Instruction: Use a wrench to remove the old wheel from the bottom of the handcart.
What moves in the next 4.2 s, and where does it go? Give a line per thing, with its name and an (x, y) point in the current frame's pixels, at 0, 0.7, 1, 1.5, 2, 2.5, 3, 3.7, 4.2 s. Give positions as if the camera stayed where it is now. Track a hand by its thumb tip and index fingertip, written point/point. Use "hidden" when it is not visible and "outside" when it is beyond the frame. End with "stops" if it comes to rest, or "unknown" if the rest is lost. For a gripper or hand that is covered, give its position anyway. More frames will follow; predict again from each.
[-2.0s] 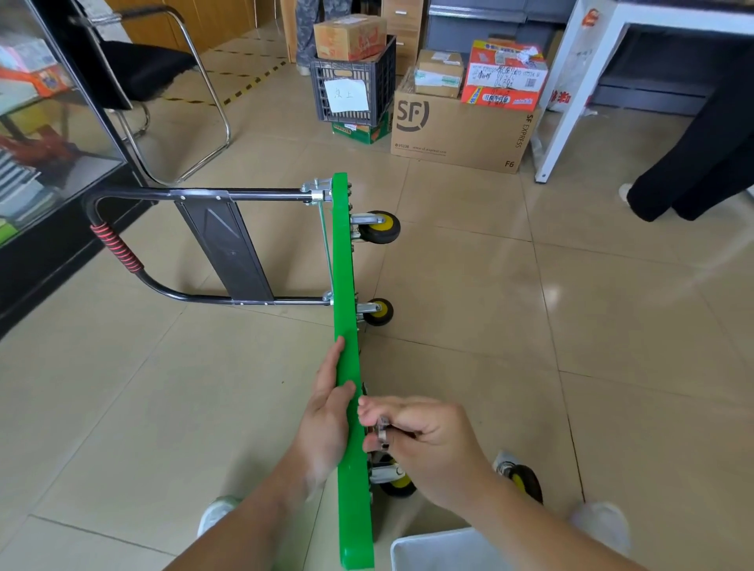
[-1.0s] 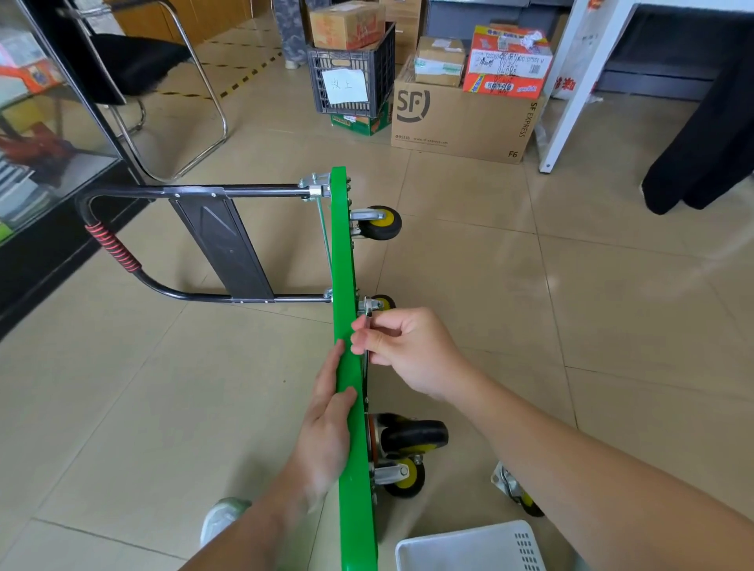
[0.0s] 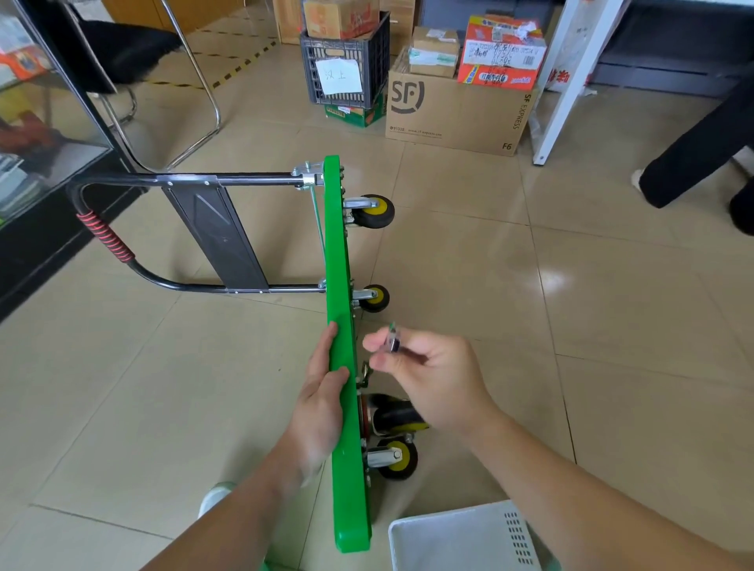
silver metal wrench: (379, 354) (361, 342) (376, 427) (371, 335) (359, 335) (380, 387) (359, 324) (355, 332) (376, 417)
right hand: (373, 358)/(368, 339) (342, 348)/(336, 335) (377, 420)/(357, 414) (367, 324)/(361, 311) (347, 335)/(338, 323) (369, 393)/(358, 379) (347, 304)/(344, 303) (339, 318)/(335, 317) (377, 407)/(358, 399)

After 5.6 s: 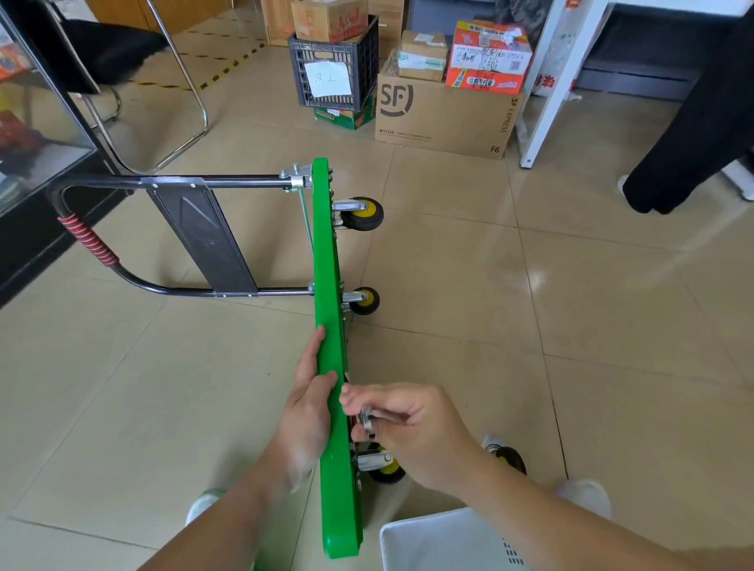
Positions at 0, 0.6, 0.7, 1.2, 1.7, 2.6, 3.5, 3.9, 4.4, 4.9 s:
silver metal wrench: (366, 418) (355, 326) (350, 322) (360, 356) (366, 344) (352, 349) (348, 328) (350, 337) (371, 361) (346, 329)
right hand: (364, 423)/(344, 409) (348, 305)/(344, 300) (340, 303)/(338, 298) (346, 368)/(338, 354) (362, 336)/(355, 321) (335, 358)/(328, 340) (336, 310)/(332, 307) (337, 339)/(326, 329) (371, 364)/(362, 345) (335, 310)/(331, 306)

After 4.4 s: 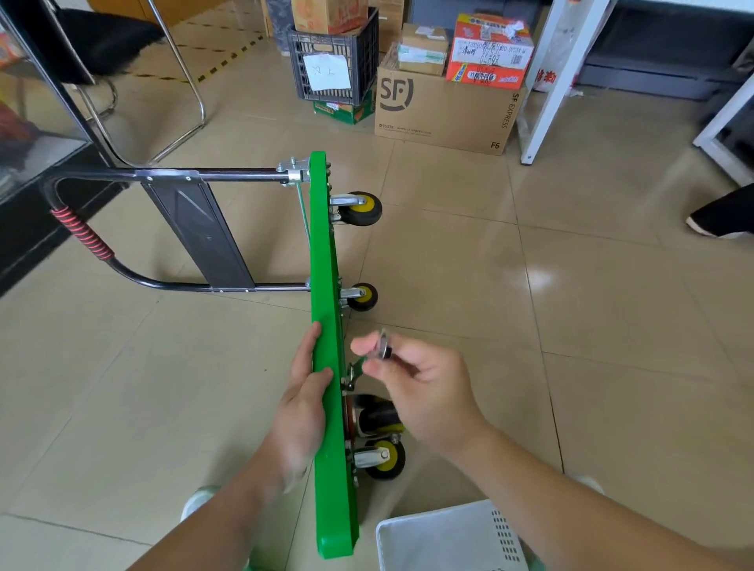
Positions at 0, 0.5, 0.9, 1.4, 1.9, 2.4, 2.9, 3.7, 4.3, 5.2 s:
silver metal wrench: (368, 359) (343, 325) (343, 334) (370, 377) (345, 328) (348, 377) (378, 318) (348, 336) (350, 340) (352, 342)
right hand: (368, 362)/(358, 342) (332, 307)/(327, 303) (326, 338)/(316, 327) (371, 384)/(360, 362) (336, 305)/(332, 303) (343, 381)/(325, 365) (377, 307)/(370, 294) (340, 332)/(332, 324) (342, 338)/(333, 330) (348, 315)/(342, 321)

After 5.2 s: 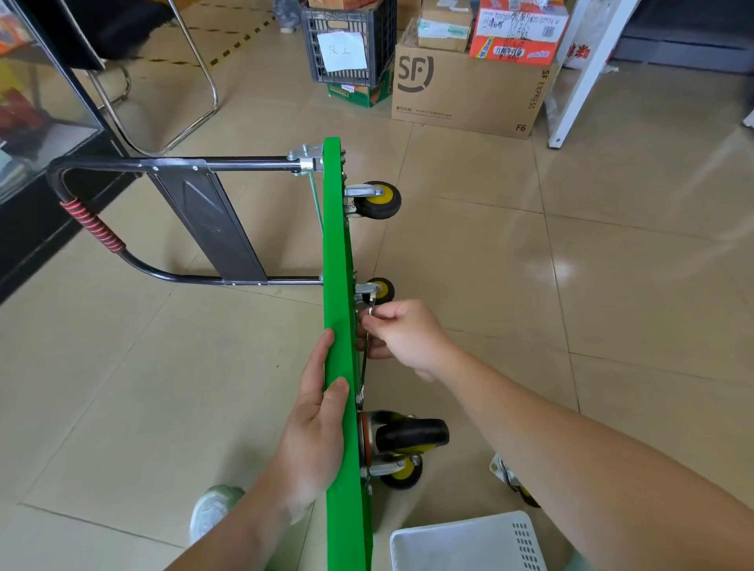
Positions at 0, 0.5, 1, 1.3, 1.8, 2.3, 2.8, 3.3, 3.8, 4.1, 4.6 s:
silver metal wrench: (366, 348) (362, 350) (367, 353) (364, 350) (385, 364) (365, 347) (362, 350) (374, 385) (382, 374) (376, 346) (362, 345)
right hand: (363, 319)/(356, 326) (356, 327)/(350, 331) (361, 336)/(356, 344) (354, 339)/(341, 335) (381, 355)/(372, 347) (357, 327)/(352, 330) (353, 341)/(341, 333) (362, 395)/(355, 379) (383, 370)/(375, 357) (372, 330)/(366, 323) (354, 332)/(345, 329)

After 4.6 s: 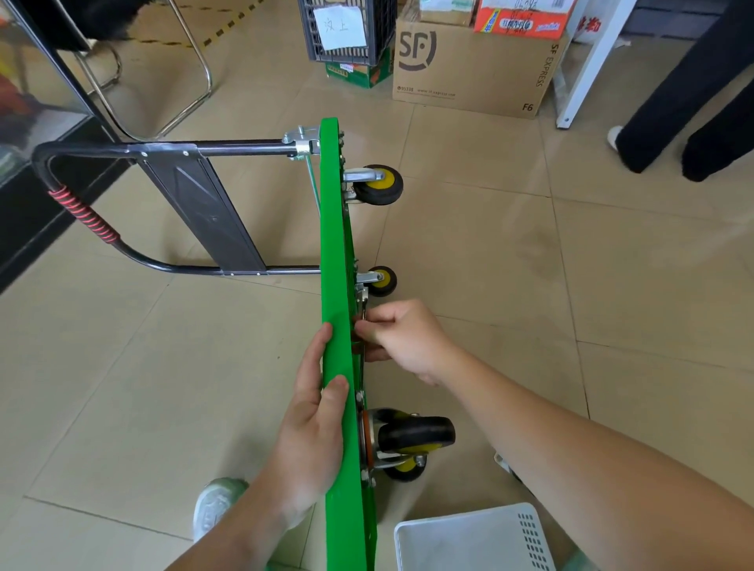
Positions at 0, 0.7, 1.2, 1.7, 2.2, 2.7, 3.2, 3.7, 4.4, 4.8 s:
silver metal wrench: (363, 339) (382, 384) (380, 343) (362, 342) (380, 390) (400, 347) (363, 341) (387, 384) (374, 337) (361, 342)
right hand: (354, 325)/(344, 323) (376, 391)/(369, 371) (378, 322)/(374, 312) (354, 323)/(346, 322) (373, 402)/(366, 382) (401, 335)/(397, 319) (354, 322)/(351, 322) (380, 396)/(373, 375) (367, 310)/(362, 308) (353, 323)/(345, 321)

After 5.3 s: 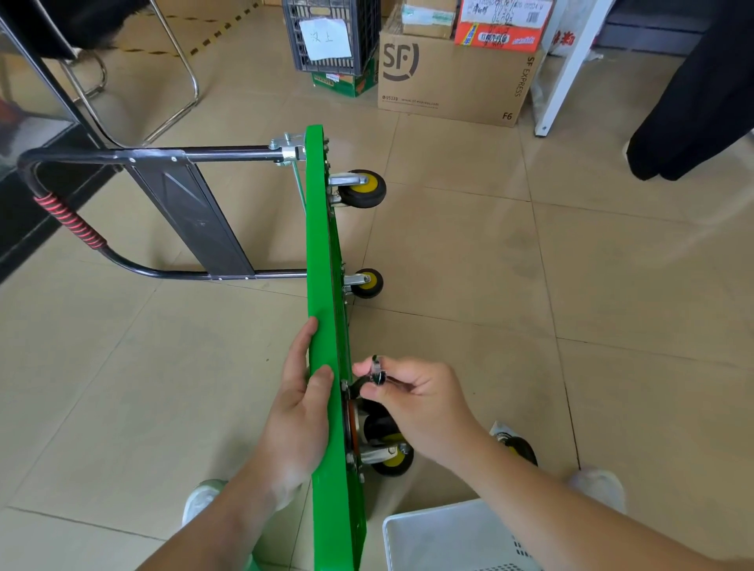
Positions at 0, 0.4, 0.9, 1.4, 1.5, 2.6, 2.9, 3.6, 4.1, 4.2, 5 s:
silver metal wrench: (369, 377) (392, 345) (348, 329) (351, 336) (358, 354) (351, 335) (356, 348) (365, 377) (402, 326) (405, 334) (357, 371)
right hand: (363, 388)/(355, 365) (394, 331)/(391, 316) (338, 309)/(341, 308) (341, 335)/(333, 321) (350, 364)/(341, 345) (344, 316)/(341, 316) (347, 354)/(339, 336) (362, 387)/(355, 363) (408, 306)/(404, 293) (414, 301)/(407, 292) (344, 340)/(342, 337)

